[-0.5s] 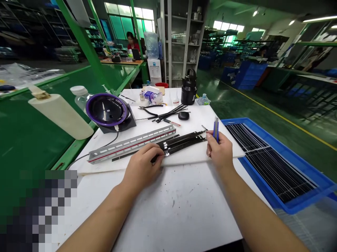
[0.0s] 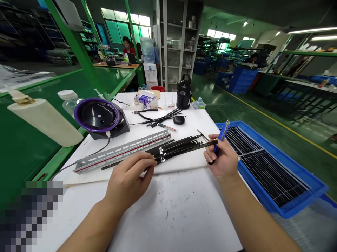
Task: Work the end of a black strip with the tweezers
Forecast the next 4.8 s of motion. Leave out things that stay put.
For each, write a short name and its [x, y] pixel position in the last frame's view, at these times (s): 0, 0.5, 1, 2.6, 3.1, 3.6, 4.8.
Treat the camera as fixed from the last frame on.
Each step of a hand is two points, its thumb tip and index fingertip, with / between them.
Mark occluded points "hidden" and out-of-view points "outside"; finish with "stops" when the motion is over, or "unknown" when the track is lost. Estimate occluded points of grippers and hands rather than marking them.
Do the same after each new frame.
thin black plastic strip: [184, 151] [185, 157] [176, 155] hidden hidden outside outside
blue-handled tweezers: [222, 135] [226, 133] [216, 136] hidden hidden outside outside
left hand: [151, 165]/[156, 166] [149, 169]/[152, 172] [157, 169]/[161, 163] outside outside outside outside
right hand: [217, 141]/[212, 138] [219, 142]/[216, 143] [209, 135]/[207, 142] unknown

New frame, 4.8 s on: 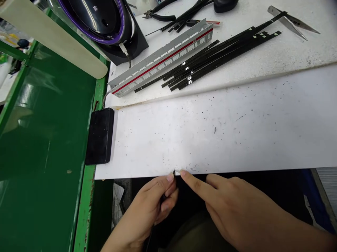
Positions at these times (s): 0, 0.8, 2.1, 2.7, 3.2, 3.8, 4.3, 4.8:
thin black plastic strip: [164, 198] [158, 204] hidden hidden [178, 178] [176, 176] stops
blue-handled tweezers: [182, 174] [180, 174] [203, 189] [196, 181] [190, 175] [183, 173] [187, 173] [186, 172]
left hand: [172, 174]/[169, 196] [173, 174]/[165, 196] [175, 186]/[165, 213] [174, 195]/[167, 216] [178, 177]/[176, 196] [180, 177]/[177, 199] [181, 176]/[177, 201] [181, 175]/[178, 197]
right hand: [211, 210]/[181, 173] [211, 198]/[181, 172] [216, 210]/[188, 185] unknown

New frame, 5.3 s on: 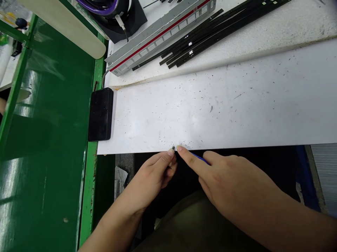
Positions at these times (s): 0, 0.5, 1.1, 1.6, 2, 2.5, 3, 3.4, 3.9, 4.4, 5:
thin black plastic strip: [173, 150] [173, 151] [173, 151] [174, 150] [173, 151] [174, 150] [173, 152] [173, 151] [172, 151] [173, 151] [160, 178]
blue-handled tweezers: [199, 158] [196, 161] [179, 150] [198, 161] [181, 148] [180, 149] [180, 151] [197, 159] [179, 151] [196, 160] [197, 152]
left hand: [175, 150]/[170, 172] [175, 150]/[170, 172] [175, 150]/[171, 172] [175, 150]/[171, 172] [176, 150]/[172, 169] [176, 151]/[171, 171] [176, 152]/[170, 171] [174, 150]/[170, 170] [174, 152]/[170, 169] [174, 151]/[169, 169] [170, 156]/[178, 168]
right hand: [207, 174]/[180, 147] [208, 178]/[180, 149] [206, 174]/[181, 149] [209, 179]/[180, 150] [206, 172]/[182, 147] [203, 173]/[181, 147] [206, 174]/[181, 149] [205, 174]/[180, 148] [205, 174]/[180, 149] [206, 178]/[179, 150] [219, 176]/[195, 142]

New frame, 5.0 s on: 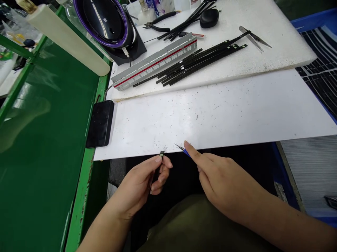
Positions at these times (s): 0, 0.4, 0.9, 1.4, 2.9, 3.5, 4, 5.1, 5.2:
thin black plastic strip: [154, 175] [158, 168] [159, 167] [159, 167] [163, 155] [162, 154] [161, 155] [165, 155] [161, 158]
blue-handled tweezers: [186, 152] [176, 155] [174, 155] [176, 155] [188, 164] [171, 156] [183, 165] [190, 161] [174, 154]
left hand: [163, 156]/[170, 167] [165, 154]/[162, 169] [165, 154]/[162, 169] [165, 154]/[161, 170] [164, 155]/[160, 171] [162, 156]/[159, 170] [161, 156]/[158, 171] [166, 155]/[161, 172] [164, 158]/[162, 175]
right hand: [205, 172]/[184, 144] [202, 175]/[176, 149] [201, 177]/[175, 151] [203, 176]/[175, 152] [198, 183]/[173, 155] [194, 175]/[171, 152] [188, 180]/[169, 155] [199, 173]/[175, 151] [199, 173]/[174, 151]

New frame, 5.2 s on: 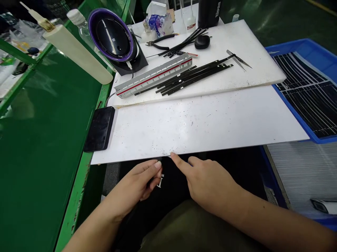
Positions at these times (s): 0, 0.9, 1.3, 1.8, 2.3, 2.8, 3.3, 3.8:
thin black plastic strip: [160, 160] [160, 155] [160, 155] [161, 160] [161, 158] [153, 161] [57, 180] hidden
blue-handled tweezers: [171, 157] [168, 156] [184, 165] [169, 158] [169, 157] [171, 158] [200, 134] [224, 113]
left hand: [162, 160]/[160, 176] [160, 155]/[157, 171] [161, 155]/[157, 172] [162, 160]/[157, 175] [161, 157]/[154, 172] [154, 161]/[149, 177] [55, 134]/[90, 147] unknown
right hand: [194, 174]/[172, 153] [188, 171]/[168, 153] [190, 176]/[168, 155] [188, 169]/[168, 154] [190, 167]/[169, 153] [190, 170]/[171, 153] unknown

